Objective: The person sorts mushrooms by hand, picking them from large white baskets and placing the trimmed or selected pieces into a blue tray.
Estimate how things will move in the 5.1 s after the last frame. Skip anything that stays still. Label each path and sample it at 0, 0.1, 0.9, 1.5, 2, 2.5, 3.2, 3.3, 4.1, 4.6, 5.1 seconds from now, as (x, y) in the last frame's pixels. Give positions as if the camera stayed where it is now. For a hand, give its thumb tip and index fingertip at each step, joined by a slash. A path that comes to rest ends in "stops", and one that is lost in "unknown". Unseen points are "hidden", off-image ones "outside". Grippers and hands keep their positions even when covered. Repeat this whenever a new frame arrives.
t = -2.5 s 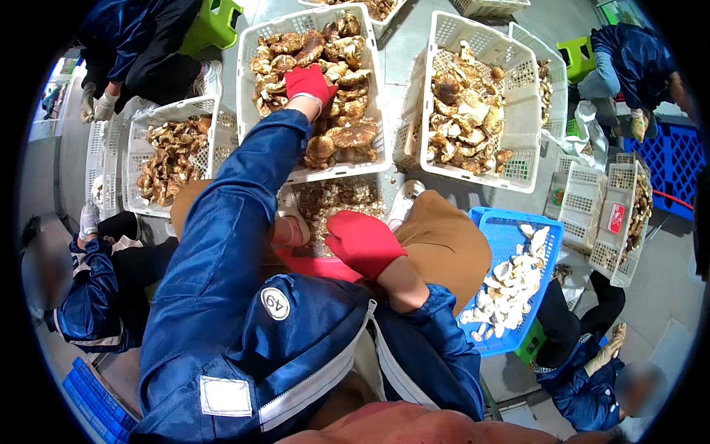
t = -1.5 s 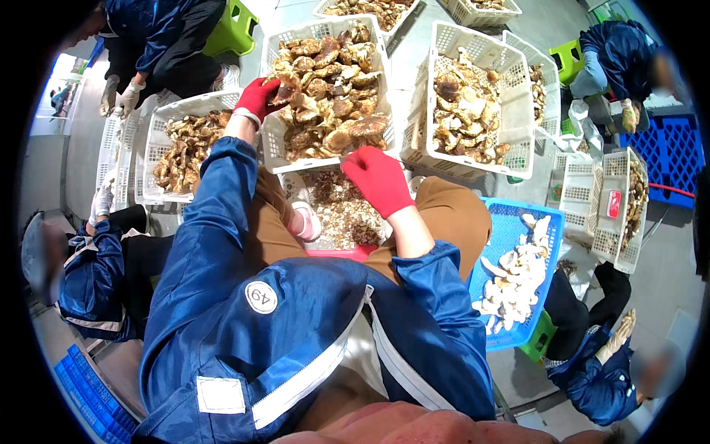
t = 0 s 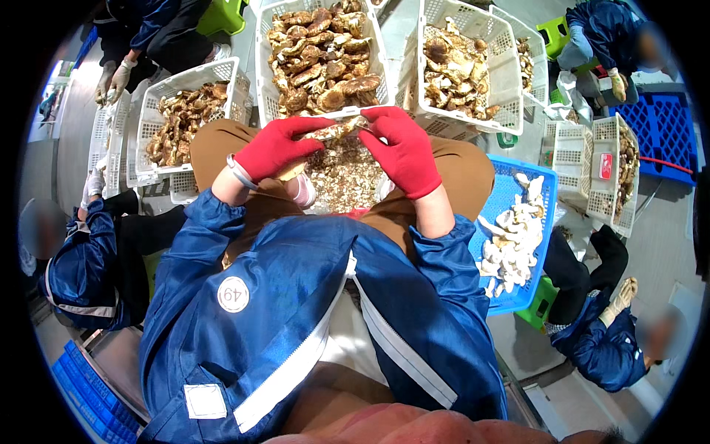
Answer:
brown-capped mushroom: (322, 138) (322, 138) (294, 113) (280, 93) (292, 60) (429, 49) (461, 61) stops
tan mushroom with split cap: hidden hidden hidden hidden hidden hidden hidden (289, 50) (309, 63) (331, 128) (318, 139)
small metal trimming knife: (364, 124) (364, 124) (373, 119) (371, 118) (374, 120) hidden hidden hidden (365, 95) (368, 117) (358, 130)
left hand: (319, 147)/(331, 125) (317, 145)/(331, 121) (314, 127)/(335, 110) (311, 127)/(338, 110) (311, 100)/(337, 92) (423, 47)/(416, 42) (272, 41)/(270, 35) (283, 54)/(281, 46) (299, 57)/(321, 60) (328, 121)/(338, 125) (318, 113)/(334, 136)
right hand: (365, 134)/(364, 121) (369, 132)/(368, 118) (372, 128)/(373, 125) (368, 122)/(368, 119) (379, 120)/(373, 118) (353, 145)/(357, 144) (359, 156)/(360, 147) (354, 154)/(355, 147) (366, 103)/(374, 104) (371, 124)/(368, 117) (360, 138)/(362, 129)

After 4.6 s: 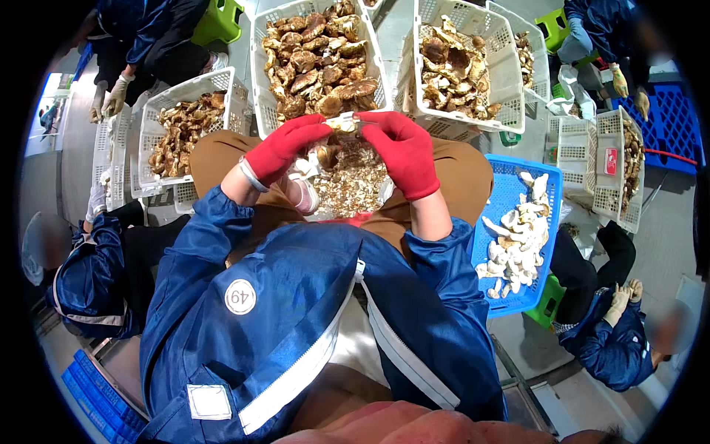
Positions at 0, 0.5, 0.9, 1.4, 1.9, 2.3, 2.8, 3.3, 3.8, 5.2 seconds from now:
tan mushroom with split cap: (324, 139) (312, 150) (304, 153) (303, 158) (334, 138) (408, 64) (455, 37) hidden hidden hidden
large mushroom with broad ragged cap: hidden hidden hidden hidden hidden hidden hidden (282, 50) (272, 44) (295, 127)
small metal trimming knife: (363, 124) (352, 139) (356, 140) (360, 136) (395, 126) (415, 121) (400, 125) (386, 130) (383, 116) (363, 131)
left hand: (322, 131)/(334, 133) (312, 123)/(330, 144) (310, 130)/(318, 164) (313, 145)/(315, 170) (330, 122)/(348, 130) (394, 54)/(406, 69) (420, 39)/(423, 45) (296, 50)/(285, 39) (280, 41)/(275, 41) (293, 159)/(299, 104)
right hand: (366, 132)/(363, 124) (354, 148)/(356, 138) (362, 146)/(362, 140) (364, 138)/(360, 136) (377, 126)/(382, 124) (420, 126)/(425, 128) (411, 133)/(418, 130) (398, 146)/(392, 135) (386, 118)/(396, 122) (364, 139)/(365, 136)

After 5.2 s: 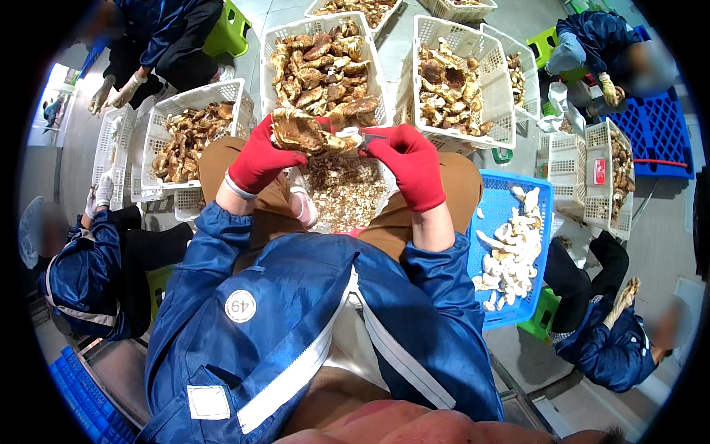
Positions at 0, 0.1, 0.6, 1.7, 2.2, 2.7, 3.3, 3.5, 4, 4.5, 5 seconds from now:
large mushroom with broad ragged cap: (308, 132) (308, 133) (313, 151) (324, 171) (332, 173) (332, 174) (349, 147) (354, 144) (354, 141) (375, 102) (455, 123)
left hand: (305, 161)/(313, 112) (304, 166)/(306, 121) (311, 185)/(329, 137) (331, 164)/(351, 157) (337, 172)/(340, 154) (336, 170)/(342, 150) (340, 161)/(351, 138) (338, 157)/(351, 136) (336, 152)/(353, 136) (376, 107)/(384, 85) (460, 114)/(454, 106)
right hand: (371, 146)/(371, 144) (370, 149)/(374, 151) (374, 153)/(377, 148) (374, 154)/(378, 151) (370, 158)/(366, 143) (371, 154)/(370, 146) (367, 148)/(369, 141) (379, 144)/(377, 139) (372, 150)/(374, 146) (367, 161)/(371, 161) (336, 210)/(350, 205)

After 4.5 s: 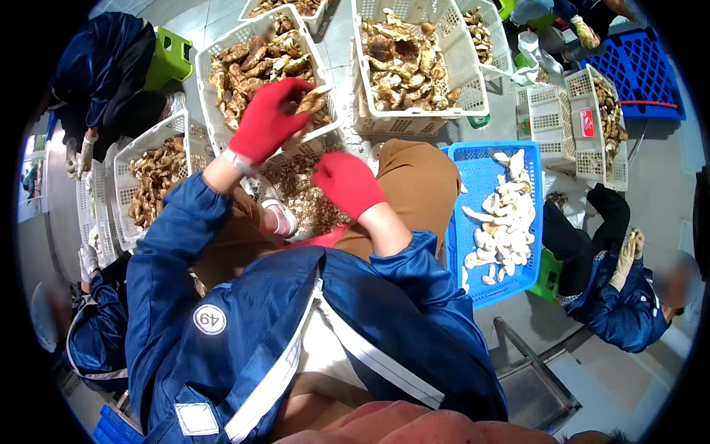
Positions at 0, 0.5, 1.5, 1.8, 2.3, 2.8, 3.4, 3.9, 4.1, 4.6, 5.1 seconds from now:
large mushroom with broad ragged cap: (307, 109) (414, 98) hidden hidden hidden hidden hidden hidden hidden hidden hidden
small brown-stemmed mushroom: hidden hidden (273, 95) (254, 117) (268, 169) (265, 181) (268, 186) (263, 187) (264, 194) (277, 181) (276, 176)
small metal trimming knife: hidden hidden hidden (297, 158) (292, 165) (291, 181) (305, 169) (307, 169) (286, 190) (307, 161) (296, 165)
left hand: (310, 114)/(312, 87) (418, 88)/(410, 79) (282, 98)/(270, 93) (252, 102)/(254, 100) (261, 170)/(260, 161) (270, 194)/(259, 176) (270, 195)/(264, 177) (266, 194)/(261, 177) (250, 183)/(263, 171) (283, 191)/(280, 166) (280, 182)/(280, 165)
right hand: (317, 174)/(322, 172) (298, 232)/(313, 220) (297, 204)/(304, 199) (299, 166)/(300, 156) (296, 178)/(301, 169) (297, 186)/(295, 176) (304, 176)/(305, 172) (307, 173)/(311, 176) (291, 202)/(305, 199) (305, 170)/(303, 164) (299, 174)/(299, 168)

